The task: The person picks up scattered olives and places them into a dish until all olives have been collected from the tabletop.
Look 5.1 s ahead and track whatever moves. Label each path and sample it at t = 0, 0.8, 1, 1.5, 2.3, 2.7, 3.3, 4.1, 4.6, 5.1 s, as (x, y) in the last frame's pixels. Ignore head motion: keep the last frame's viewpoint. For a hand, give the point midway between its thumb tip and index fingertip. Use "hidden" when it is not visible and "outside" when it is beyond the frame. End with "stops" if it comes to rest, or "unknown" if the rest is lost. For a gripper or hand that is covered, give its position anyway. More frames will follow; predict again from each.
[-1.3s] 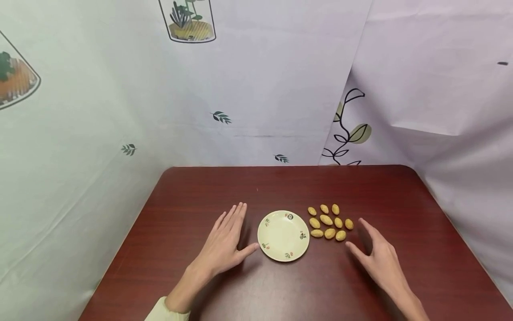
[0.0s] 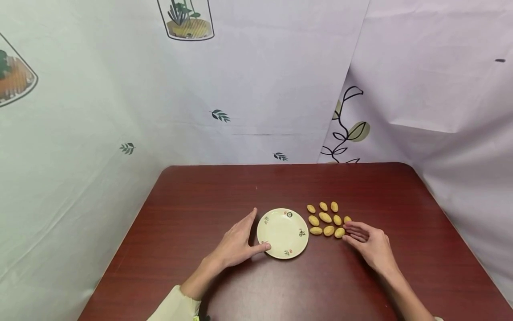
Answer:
yellow olive: (340, 233) (340, 233) (340, 233) (340, 233) (340, 233) (341, 232) (342, 229) (337, 226) (327, 223) (313, 223)
right hand: (342, 232) (340, 232) (340, 233) (339, 233) (339, 234) (340, 233) (340, 231) (335, 227) (326, 225) (310, 226)

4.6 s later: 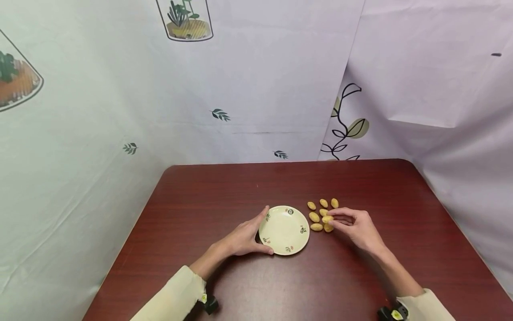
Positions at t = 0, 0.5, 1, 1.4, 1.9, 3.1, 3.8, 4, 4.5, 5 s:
yellow olive: (327, 219) (313, 220) (300, 221) (289, 226) (279, 233) (273, 240) stops
right hand: (326, 221) (311, 222) (297, 224) (286, 229) (275, 236) (269, 244) (270, 242) (272, 239) (275, 231) (295, 221)

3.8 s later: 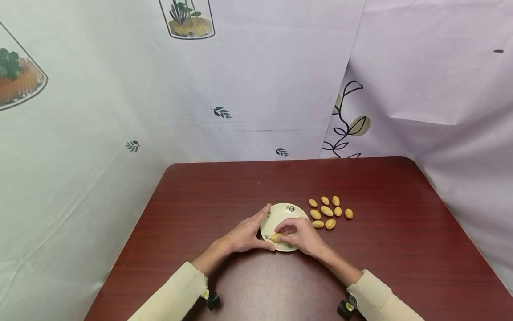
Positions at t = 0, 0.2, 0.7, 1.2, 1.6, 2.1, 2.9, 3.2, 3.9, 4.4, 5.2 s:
right hand: (272, 239) (273, 236) (277, 228) (297, 219) (321, 214) (331, 218) (330, 220) (329, 222) stops

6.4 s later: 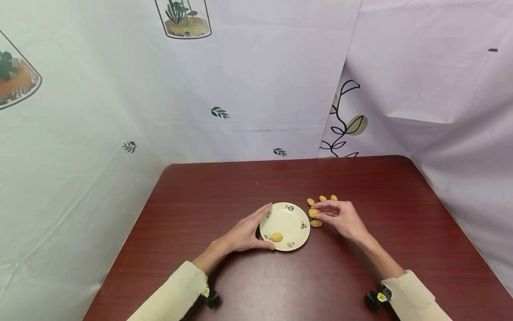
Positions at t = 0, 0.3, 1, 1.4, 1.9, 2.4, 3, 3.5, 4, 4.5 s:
yellow olive: (314, 212) (304, 213) (287, 219) (279, 222) (275, 227) stops
right hand: (312, 215) (301, 216) (283, 220) (275, 224) (271, 228) (270, 230) (269, 230) (269, 230) (269, 228) (271, 223)

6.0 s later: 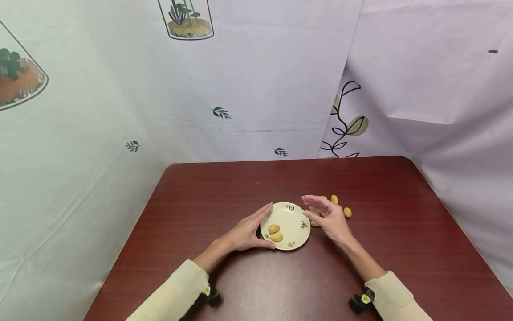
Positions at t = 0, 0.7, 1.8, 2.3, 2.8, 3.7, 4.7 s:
yellow olive: hidden hidden (324, 213) (324, 212) (324, 212) (325, 209) (309, 207)
right hand: (302, 207) (320, 204) (321, 211) (321, 212) (321, 211) (322, 209) (307, 208)

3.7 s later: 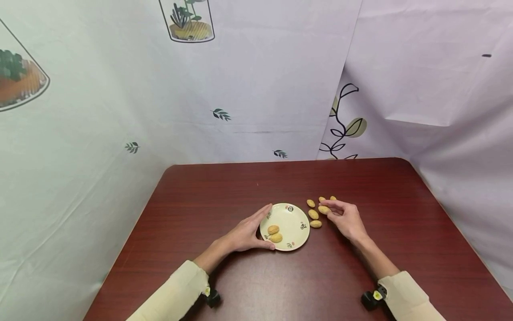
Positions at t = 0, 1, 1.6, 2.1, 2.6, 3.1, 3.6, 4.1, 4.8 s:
yellow olive: (324, 210) (309, 207) (296, 210) (288, 213) (282, 217) (276, 220) (273, 221) stops
right hand: (321, 209) (306, 208) (293, 210) (284, 213) (277, 217) (271, 219) stops

